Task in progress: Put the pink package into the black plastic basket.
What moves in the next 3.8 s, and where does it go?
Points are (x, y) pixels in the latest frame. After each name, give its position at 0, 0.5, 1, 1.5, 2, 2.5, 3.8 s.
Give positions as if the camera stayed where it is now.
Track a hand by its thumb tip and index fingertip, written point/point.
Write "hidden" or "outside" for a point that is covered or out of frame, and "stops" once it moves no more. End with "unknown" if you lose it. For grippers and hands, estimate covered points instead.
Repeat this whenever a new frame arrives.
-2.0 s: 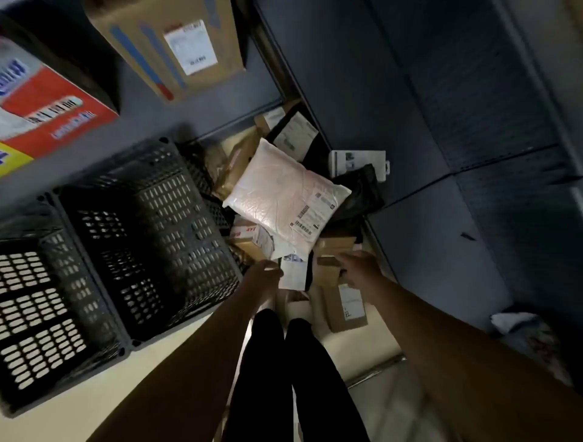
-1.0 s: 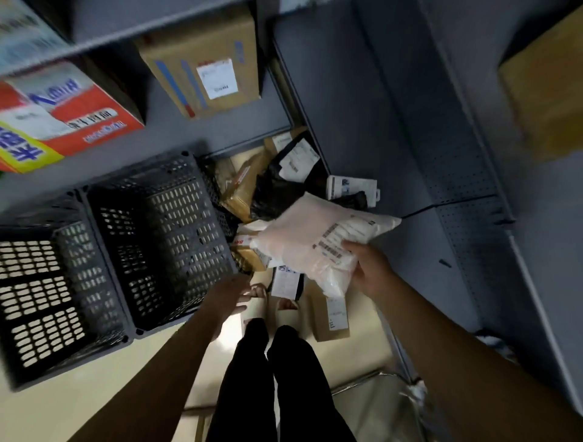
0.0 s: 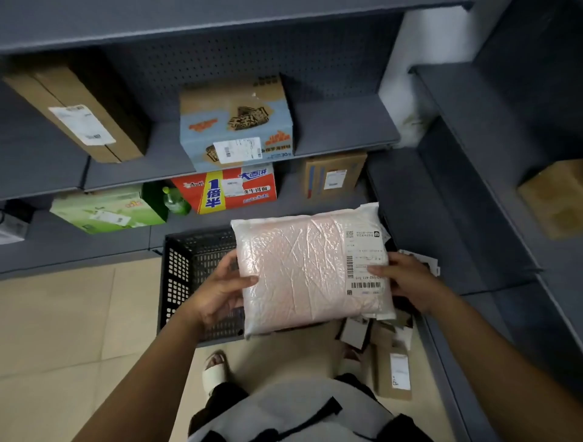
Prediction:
pink padded package: (312, 269) (156, 267) (146, 250) (112, 242) (49, 278) (74, 292) (210, 288)
left hand: (259, 285)/(255, 256) (100, 277)/(111, 247) (93, 246)/(98, 220) (83, 229)/(104, 207) (40, 249)/(70, 230) (71, 258)/(97, 245) (210, 267)/(224, 269)
right hand: (369, 271)/(365, 261) (230, 270)/(229, 257) (204, 265)/(211, 248) (151, 276)/(167, 264) (64, 327)/(81, 319) (85, 335)/(97, 333) (220, 312)/(227, 313)

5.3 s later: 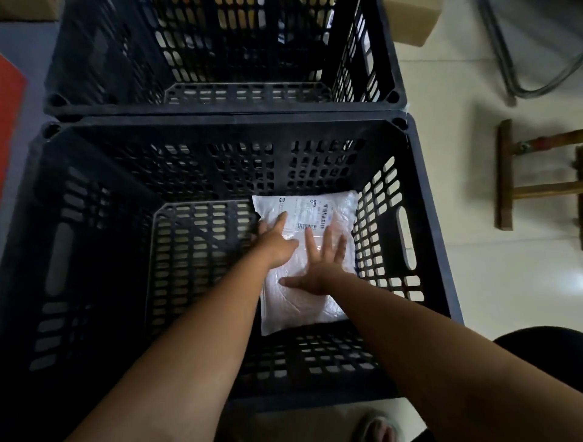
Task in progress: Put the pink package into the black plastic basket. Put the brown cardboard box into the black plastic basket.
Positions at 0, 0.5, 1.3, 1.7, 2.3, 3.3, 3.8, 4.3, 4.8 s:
left hand: (297, 240)/(286, 211) (304, 271)/(288, 216) (304, 305)/(303, 243) (278, 348)/(268, 308) unknown
right hand: (275, 276)/(310, 228) (301, 230)/(310, 196) (311, 242)/(315, 207) (391, 261)/(369, 240) unknown

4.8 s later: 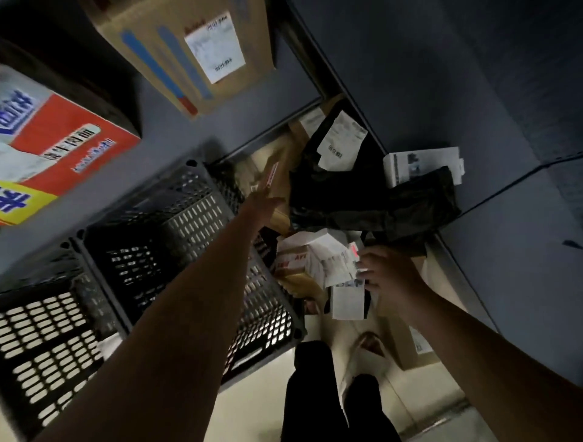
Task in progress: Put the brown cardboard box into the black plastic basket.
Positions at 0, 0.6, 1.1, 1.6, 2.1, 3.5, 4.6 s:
brown cardboard box with red MAKEUP print: (276, 187) (279, 184) (261, 151) hidden hidden hidden hidden
left hand: (281, 200)/(267, 203) (295, 196)/(268, 192) (264, 236)/(185, 184) unknown
right hand: (362, 258)/(356, 256) (384, 267)/(377, 263) (568, 234)/(533, 216) unknown

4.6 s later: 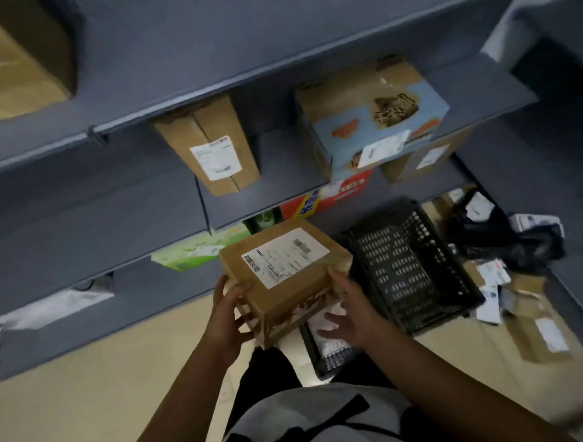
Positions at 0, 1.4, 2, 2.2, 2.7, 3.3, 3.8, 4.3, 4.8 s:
brown cardboard box with red MAKEUP print: (287, 278) (321, 340) (338, 297) (335, 291) (324, 263) stops
left hand: (250, 286)/(236, 271) (303, 336)/(314, 314) (311, 302)/(333, 288) (320, 265)/(326, 265) (310, 243)/(313, 240) (306, 244)/(305, 242) (306, 276)/(308, 281) (359, 380)/(362, 387) outside
right hand: (331, 269)/(330, 280) (328, 356)/(350, 353) (333, 288)/(358, 327) (331, 277)/(352, 309) (319, 260)/(340, 274) (320, 286)/(327, 289) (344, 341)/(347, 338) outside outside

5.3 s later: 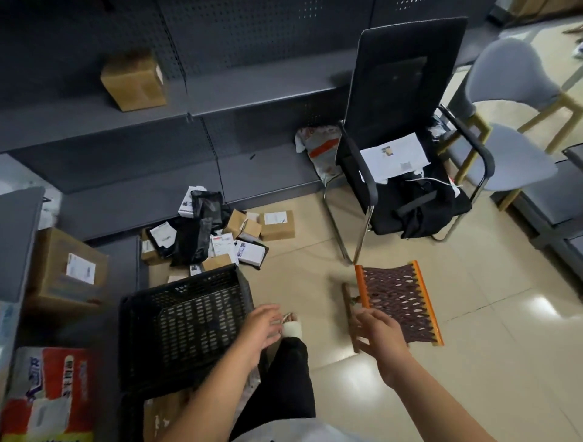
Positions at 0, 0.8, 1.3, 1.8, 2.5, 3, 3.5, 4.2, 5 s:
brown cardboard box with hand-marked white label: (277, 225) (277, 225) (277, 225) (277, 225) (280, 216) (233, 167) (170, 145) (219, 207) (225, 441)
left hand: (276, 312)/(282, 308) (245, 174)/(247, 176) (258, 168)/(262, 164) (277, 206)/(276, 202) (270, 208)/(273, 214) (229, 158)/(225, 159) (155, 129)/(166, 142) (234, 189)/(219, 205) outside
right hand: (358, 315)/(352, 314) (294, 140)/(290, 140) (282, 140)/(281, 140) (280, 182)/(282, 183) (273, 208)/(274, 210) (231, 149)/(224, 149) (173, 103)/(144, 96) (210, 155)/(176, 161) (196, 422)/outside

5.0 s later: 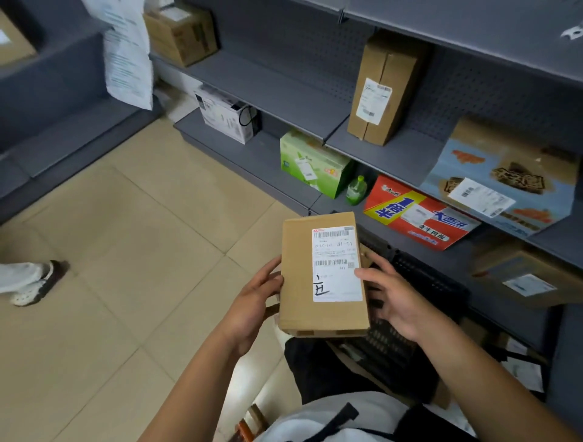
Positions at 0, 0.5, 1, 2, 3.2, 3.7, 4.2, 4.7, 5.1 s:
brown cardboard box with red MAKEUP print: (355, 252) (355, 252) (355, 252) (355, 252) (349, 252) (345, 252) (326, 247) (327, 245) (337, 250)
brown cardboard box with hand-marked white label: (323, 275) (256, 163) (257, 140) (304, 223) (318, 273) (319, 278) (321, 279) (327, 269) (328, 270)
left hand: (282, 278)/(291, 255) (224, 167)/(227, 161) (196, 123)/(209, 130) (300, 166)/(306, 169) (339, 258)/(365, 252) (334, 260)/(361, 252) (325, 234)/(331, 259) (322, 237)/(335, 256) (330, 242)/(343, 259)
right hand: (352, 273)/(359, 251) (281, 165)/(275, 169) (272, 146)/(275, 153) (302, 225)/(306, 263) (313, 270)/(318, 292) (315, 275)/(322, 298) (317, 277)/(325, 298) (321, 267)/(333, 287) (320, 268)/(334, 288)

